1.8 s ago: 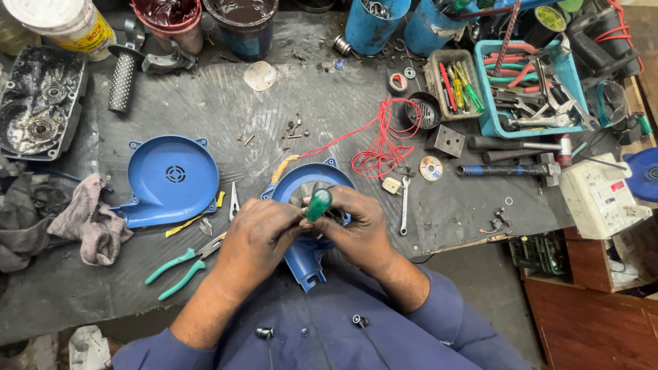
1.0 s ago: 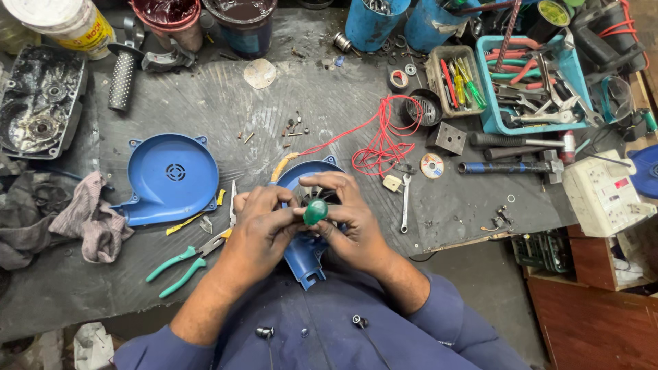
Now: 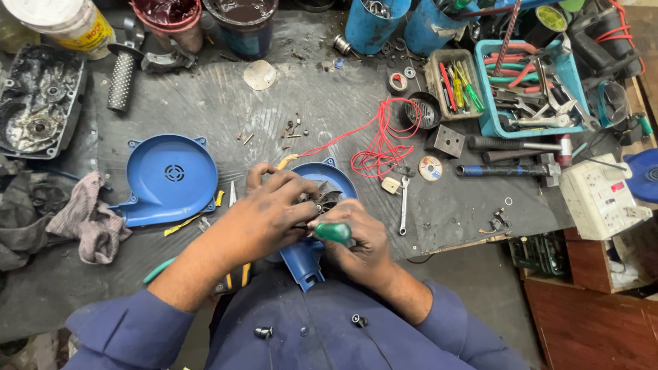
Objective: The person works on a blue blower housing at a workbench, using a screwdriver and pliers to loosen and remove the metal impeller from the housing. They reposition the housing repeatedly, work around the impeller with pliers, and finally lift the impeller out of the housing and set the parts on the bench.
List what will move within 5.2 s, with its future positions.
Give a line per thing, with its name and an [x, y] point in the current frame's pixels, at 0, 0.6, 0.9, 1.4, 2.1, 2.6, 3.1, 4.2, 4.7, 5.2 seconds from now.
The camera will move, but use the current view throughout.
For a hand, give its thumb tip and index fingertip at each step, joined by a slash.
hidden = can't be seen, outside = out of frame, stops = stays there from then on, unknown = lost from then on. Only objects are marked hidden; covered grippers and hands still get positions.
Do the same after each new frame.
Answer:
green-handled screwdriver: [328, 231] [394, 197] [381, 182] [353, 174] [376, 175] [374, 177] [386, 195] [360, 198] stops
yellow-handled needle-nose pliers: [235, 238] [235, 238] [235, 238] [235, 238] [235, 238] [235, 238] [235, 238] [240, 245] [257, 246] [252, 241]
left hand: [307, 232]/[311, 215] [287, 231]/[299, 231] [285, 232]/[293, 228] [296, 237]/[310, 230] [304, 237]/[310, 224] [295, 237]/[301, 225] [253, 239]/[241, 220] [199, 266]/[224, 227] [207, 274]/[236, 226] [218, 277]/[235, 235]
right hand: [319, 235]/[316, 229] [368, 215]/[367, 202] [378, 211]/[368, 198] [341, 198]/[362, 181] [339, 204]/[350, 187] [336, 204]/[348, 187] [360, 213]/[369, 202] [313, 242]/[308, 230] [312, 243]/[306, 231] [300, 257]/[307, 225]

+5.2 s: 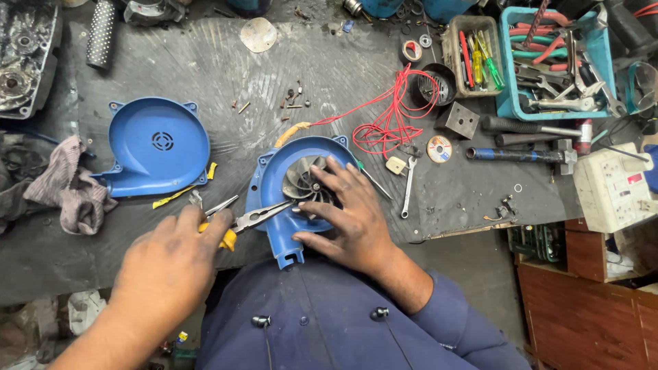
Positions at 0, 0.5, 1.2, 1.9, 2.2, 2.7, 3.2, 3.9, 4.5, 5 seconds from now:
blue blower housing with metal impeller: [301, 188] [292, 195] [303, 191] [308, 190] [307, 191] [308, 193] [282, 203] [279, 205] stops
green-handled screwdriver: [365, 173] [365, 173] [365, 173] [365, 173] [365, 173] [365, 173] [365, 173] [365, 173] [366, 145] [393, 193]
yellow-handled needle-nose pliers: [234, 226] [225, 238] [193, 197] [216, 152] [246, 176] [233, 204] [186, 184] [218, 237] [204, 243] [204, 243]
left hand: [207, 254]/[226, 211] [208, 263]/[224, 223] [188, 226]/[185, 178] [226, 181]/[210, 137] [272, 203]/[253, 174] [264, 225]/[247, 204] [201, 196]/[197, 186] [222, 255]/[220, 240] [305, 230]/[288, 187] [309, 223]/[288, 183]
right hand: [295, 238]/[303, 204] [286, 243]/[293, 179] [305, 228]/[301, 179] [338, 219]/[341, 174] [327, 217]/[340, 174] [330, 202]/[349, 166] [302, 272]/[314, 242] [297, 255]/[318, 209] [347, 185]/[357, 157] [392, 213]/[380, 197]

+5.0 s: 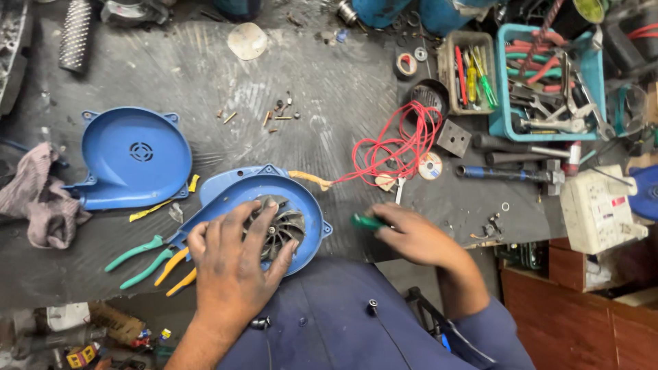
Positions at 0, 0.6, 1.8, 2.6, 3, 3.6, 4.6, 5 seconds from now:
green-handled screwdriver: [378, 225] [338, 199] [295, 211] [279, 241] hidden hidden hidden [293, 202]
left hand: [292, 246]/[271, 206] [295, 242]/[269, 197] [293, 255]/[274, 197] [289, 271]/[267, 200] [279, 271]/[266, 198] [264, 265]/[275, 181] [307, 224]/[320, 194] [314, 222]/[312, 180]
right hand: [378, 232]/[367, 215] [378, 188]/[347, 211] [314, 200]/[309, 217] [301, 212]/[293, 220] [300, 211]/[296, 230] [310, 191]/[297, 214] [291, 210]/[302, 187] [296, 216]/[306, 196]

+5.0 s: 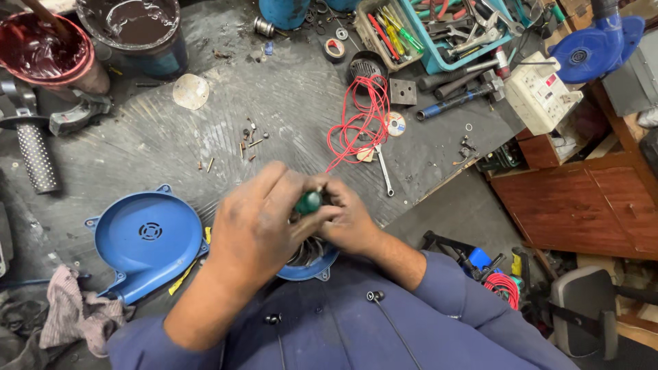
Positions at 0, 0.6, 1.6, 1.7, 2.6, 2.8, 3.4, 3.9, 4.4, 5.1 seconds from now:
green-handled screwdriver: [307, 203] [306, 213] [304, 199] [310, 197] [316, 212] [317, 200] [287, 209] [283, 200] [292, 211] [241, 196]
left hand: [332, 210]/[314, 178] [338, 239]/[330, 174] [330, 237]/[325, 161] [312, 229]/[310, 159] [299, 223]/[302, 199] [304, 216]/[302, 198] [291, 224]/[294, 196] [288, 217]/[288, 192] [293, 219]/[298, 195] [269, 197]/[264, 194]
right hand: [309, 216]/[308, 196] [306, 216]/[302, 199] [303, 216]/[303, 200] [306, 213]/[299, 201] [305, 222]/[303, 205] [305, 214]/[299, 197] [299, 220]/[294, 203] [299, 224]/[300, 210] [300, 221]/[304, 211] [306, 209]/[298, 197]

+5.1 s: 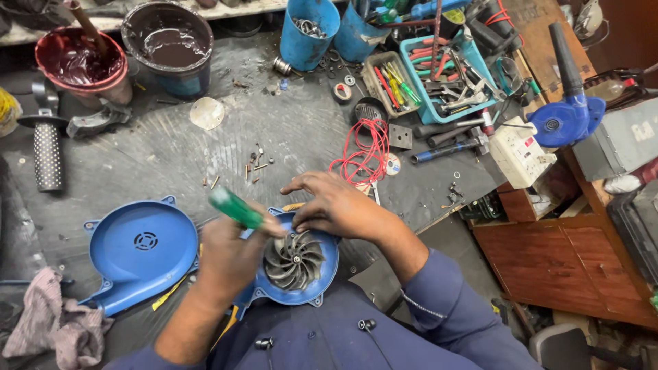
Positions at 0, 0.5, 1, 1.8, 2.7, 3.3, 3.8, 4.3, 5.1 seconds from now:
blue blower housing with metal impeller: [288, 258] [284, 259] [282, 259] [281, 269] [279, 261] [284, 262] [288, 259] [284, 259] [290, 240]
green-handled screwdriver: [247, 216] [178, 276] [206, 303] outside [200, 294] [201, 285] [212, 283] [199, 274] [277, 262]
yellow-handled needle-nose pliers: [231, 319] [231, 319] [231, 319] [143, 346] [350, 190] [337, 191] [335, 195] [346, 201] [355, 203]
left hand: [273, 219]/[269, 216] [196, 291]/[172, 296] [219, 326]/[187, 313] outside [221, 288]/[211, 272] [223, 279]/[220, 267] [229, 278]/[229, 267] [218, 272]/[218, 258] [287, 261]/[276, 244]
right hand: [304, 235]/[298, 223] [302, 235]/[305, 225] [300, 230]/[296, 231] [342, 267]/[338, 247] [364, 203]/[362, 188] [370, 187]/[355, 176] [362, 188]/[354, 183] [367, 213]/[359, 201] [366, 219]/[362, 205]

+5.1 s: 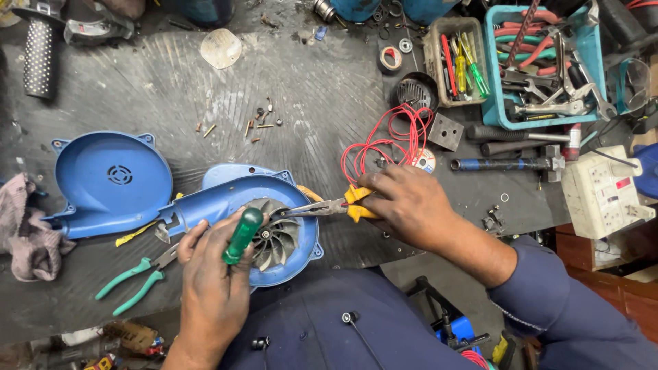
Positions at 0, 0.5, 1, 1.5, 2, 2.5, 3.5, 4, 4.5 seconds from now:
green-handled screwdriver: [239, 245] [177, 219] [199, 215] [208, 228] [201, 231] [224, 233] [230, 247] [176, 204] [178, 202]
yellow-handled needle-nose pliers: [347, 206] [336, 211] [328, 219] [335, 217] [330, 216] [337, 213] [323, 215] [332, 209] [328, 218]
left hand: [251, 247]/[243, 224] [216, 231]/[191, 201] [235, 218]/[113, 200] [238, 224]/[155, 214] [237, 227]/[154, 216] [255, 223]/[196, 222] [253, 235]/[240, 225] [213, 203]/[160, 188] [213, 203]/[173, 192]
right hand: [367, 222]/[366, 205] [360, 222]/[359, 209] [354, 231]/[349, 218] [367, 228]/[365, 214] [368, 230]/[365, 220] [367, 224]/[367, 215] [354, 228]/[352, 209] [356, 221]/[352, 207] [357, 235]/[357, 221]

